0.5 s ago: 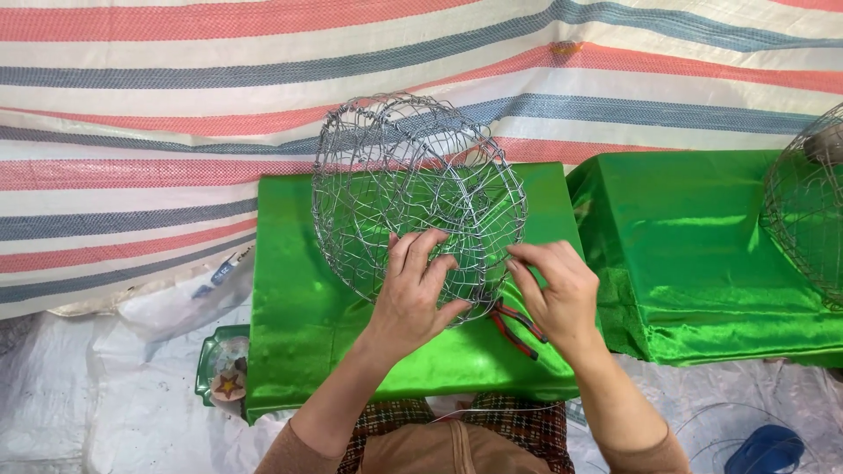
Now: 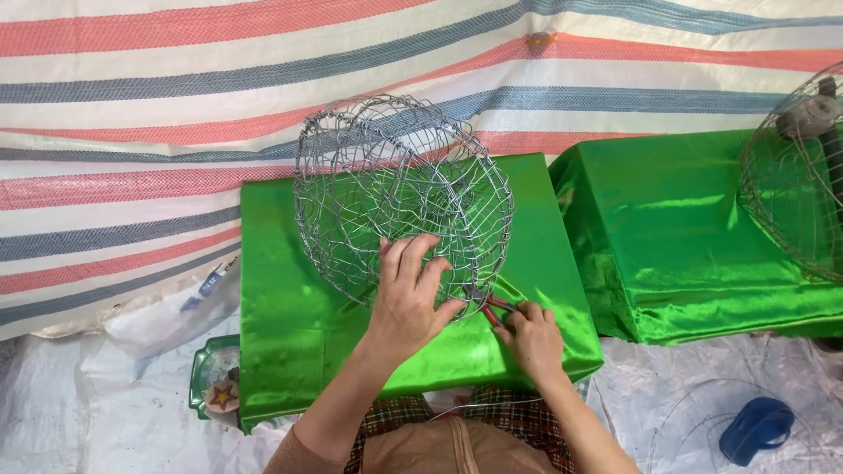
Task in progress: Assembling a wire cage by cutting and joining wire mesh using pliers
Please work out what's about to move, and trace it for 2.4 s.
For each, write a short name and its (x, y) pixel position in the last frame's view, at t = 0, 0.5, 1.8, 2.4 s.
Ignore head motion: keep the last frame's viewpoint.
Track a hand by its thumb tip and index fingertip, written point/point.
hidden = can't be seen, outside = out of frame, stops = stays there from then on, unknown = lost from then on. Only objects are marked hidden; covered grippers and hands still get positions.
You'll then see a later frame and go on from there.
red-handled pliers: (499, 311) (514, 322) (477, 287) (472, 283)
left hand: (469, 302)/(446, 269) (468, 306)/(451, 273) (476, 303)/(460, 287) (477, 300)/(467, 282)
right hand: (499, 332)/(511, 325) (514, 330)/(516, 330) (536, 309)/(524, 258) (527, 301)/(522, 261)

